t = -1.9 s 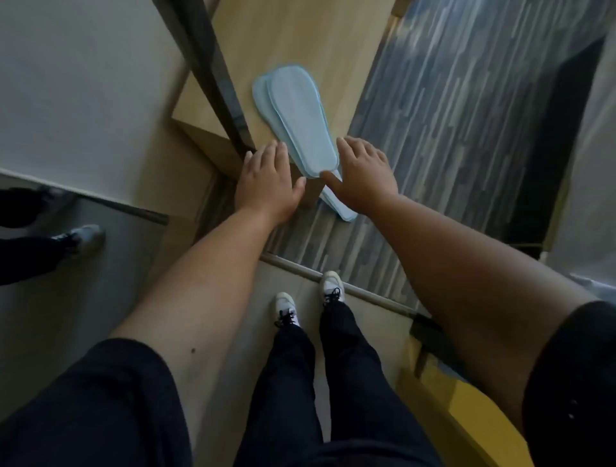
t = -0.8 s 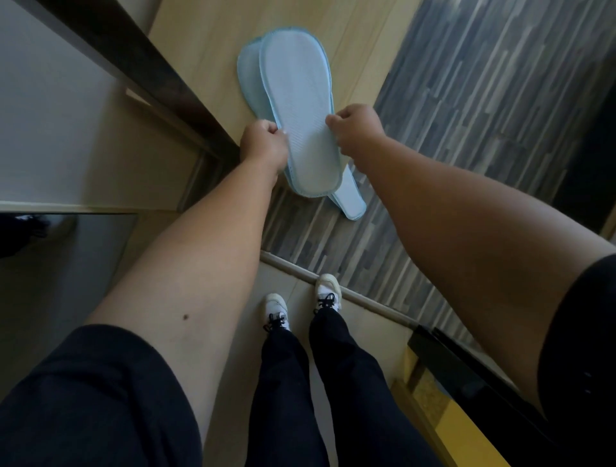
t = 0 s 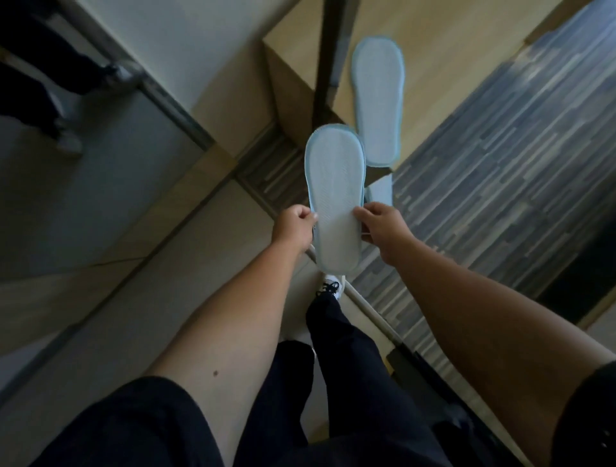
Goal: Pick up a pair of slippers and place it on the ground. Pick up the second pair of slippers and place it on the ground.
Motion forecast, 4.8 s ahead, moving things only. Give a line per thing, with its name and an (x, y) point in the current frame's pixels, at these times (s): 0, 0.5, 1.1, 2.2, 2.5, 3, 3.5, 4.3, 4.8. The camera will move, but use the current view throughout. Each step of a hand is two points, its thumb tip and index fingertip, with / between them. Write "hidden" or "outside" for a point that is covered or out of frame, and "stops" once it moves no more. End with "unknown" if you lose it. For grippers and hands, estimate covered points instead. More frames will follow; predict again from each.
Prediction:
blue slipper with white sole: (336, 198) (209, 255) (206, 272) (249, 215) (248, 212) (247, 212) (242, 205) stops
left hand: (315, 214)/(316, 221) (202, 268)/(201, 267) (198, 271)/(206, 266) (236, 223)/(238, 222) (236, 219)/(234, 217) (236, 221)/(241, 223) (233, 228)/(228, 223) (263, 231)/(242, 187) (361, 148)/(348, 114)
right hand: (355, 209)/(353, 213) (228, 256)/(229, 261) (210, 286)/(215, 281) (253, 206)/(259, 204) (256, 202)/(260, 200) (255, 199)/(257, 198) (251, 212)/(253, 200) (316, 226)/(332, 188) (393, 149)/(411, 121)

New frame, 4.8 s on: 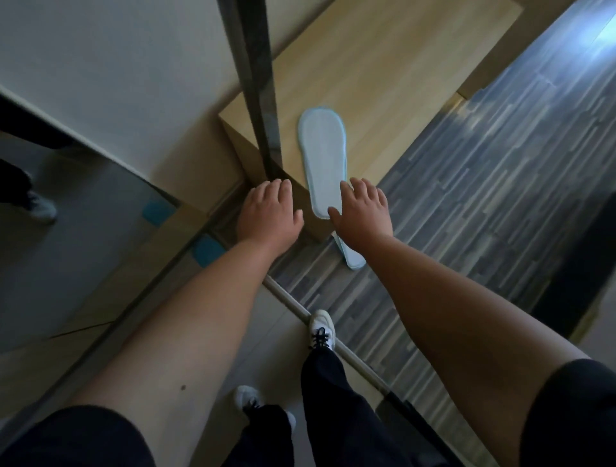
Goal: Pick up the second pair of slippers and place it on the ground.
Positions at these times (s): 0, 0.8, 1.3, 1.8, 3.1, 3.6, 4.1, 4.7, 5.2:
blue slipper with white sole: (324, 163) (324, 170) (312, 235) (172, 321) (189, 302) (194, 297) (194, 296) (191, 298) (188, 294)
left hand: (298, 208)/(285, 178) (310, 170)/(307, 172) (296, 244)/(294, 249) (152, 343)/(150, 353) (172, 310)/(176, 308) (178, 308)/(181, 307) (175, 307)/(178, 305) (176, 309)/(174, 310) (165, 338)/(156, 328)
right hand: (330, 206)/(345, 180) (343, 168)/(343, 174) (325, 237)/(328, 241) (177, 329)/(181, 333) (188, 295)/(192, 298) (192, 289)/(199, 289) (192, 288)/(201, 285) (190, 285)/(199, 278) (196, 321)/(201, 302)

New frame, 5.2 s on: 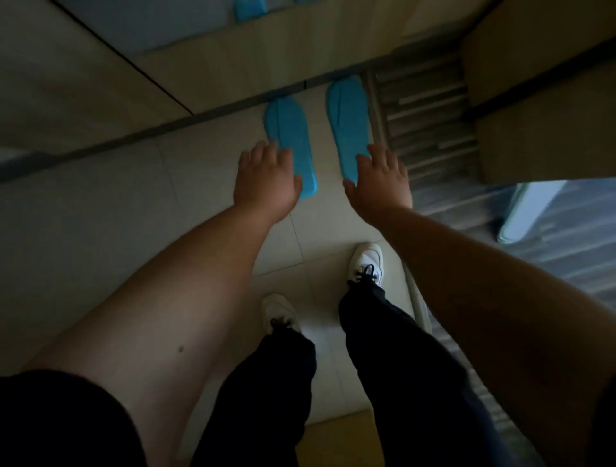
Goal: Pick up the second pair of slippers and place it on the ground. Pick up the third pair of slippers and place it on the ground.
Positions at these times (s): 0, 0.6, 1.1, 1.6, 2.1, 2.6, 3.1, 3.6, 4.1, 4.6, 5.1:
blue slipper with white sole: (529, 207) (529, 207) (529, 207) (529, 207) (529, 207) (535, 191) outside outside (577, 271) (321, 268) (93, 267)
left hand: (297, 174)/(283, 151) (449, 212)/(449, 163) outside outside (558, 209)/(545, 212) (528, 195)/(515, 197) (610, 212)/(607, 212) outside (543, 266)/(537, 276) (280, 277)/(279, 292) (52, 279)/(60, 288)
right hand: (345, 179)/(361, 157) (475, 234)/(508, 205) outside outside (565, 233)/(564, 231) (537, 211)/(535, 210) outside outside (586, 290)/(593, 302) (353, 275)/(350, 284) (123, 271)/(128, 279)

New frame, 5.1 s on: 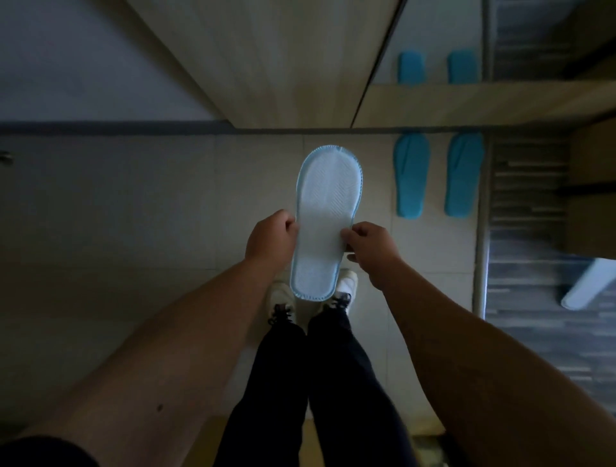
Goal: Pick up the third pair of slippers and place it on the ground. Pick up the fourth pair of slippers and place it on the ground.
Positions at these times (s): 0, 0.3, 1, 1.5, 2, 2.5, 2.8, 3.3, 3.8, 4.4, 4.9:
blue slipper with white sole: (323, 222) (310, 191) (290, 191) (286, 184) (289, 173) (288, 176) (288, 177) (289, 165) stops
left hand: (292, 222)/(290, 230) (308, 186)/(312, 187) (273, 178)/(280, 187) (267, 174)/(270, 180) (272, 167)/(272, 168) (271, 169)/(272, 172) (269, 168)/(268, 171) (274, 189)/(263, 184) (344, 223)/(357, 179) (524, 354)/(541, 322) outside
right hand: (343, 232)/(342, 239) (311, 195)/(319, 201) (310, 185)/(312, 188) (304, 179)/(301, 184) (305, 168)/(302, 173) (302, 170)/(304, 173) (303, 169)/(305, 174) (312, 190)/(324, 182) (364, 234)/(400, 211) (535, 369)/(572, 363) outside

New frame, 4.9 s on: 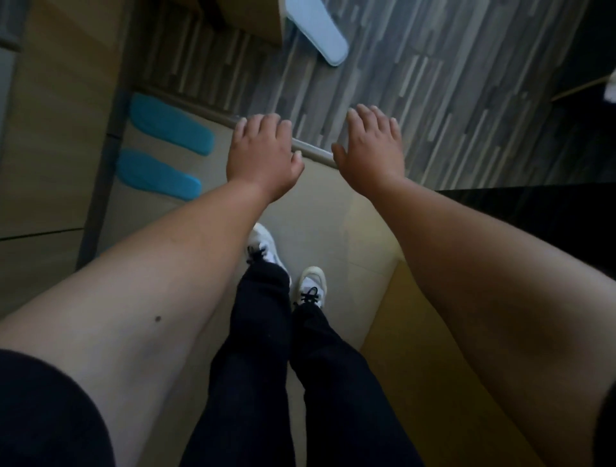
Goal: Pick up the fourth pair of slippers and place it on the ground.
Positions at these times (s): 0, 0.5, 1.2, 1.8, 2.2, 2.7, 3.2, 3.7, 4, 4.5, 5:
blue slipper with white sole: (317, 27) (317, 27) (317, 27) (305, 20) outside outside outside outside outside outside outside
left hand: (295, 152)/(281, 130) (313, 43)/(300, 20) outside/(303, 0) (299, 29)/(298, 40) outside outside outside outside outside outside outside
right hand: (338, 141)/(354, 106) (350, 45)/(369, 20) outside (323, 13)/(323, 21) outside outside outside outside outside outside outside

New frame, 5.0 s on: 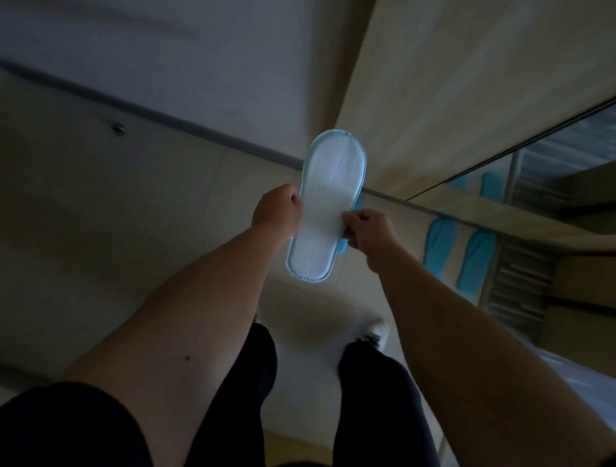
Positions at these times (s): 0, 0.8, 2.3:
blue slipper with white sole: (325, 205) (298, 210) (300, 207)
left hand: (293, 197)/(297, 209) (293, 200)/(296, 206) (287, 195)/(284, 196)
right hand: (344, 215)/(344, 222) (295, 213)/(295, 211) (311, 204)/(314, 208)

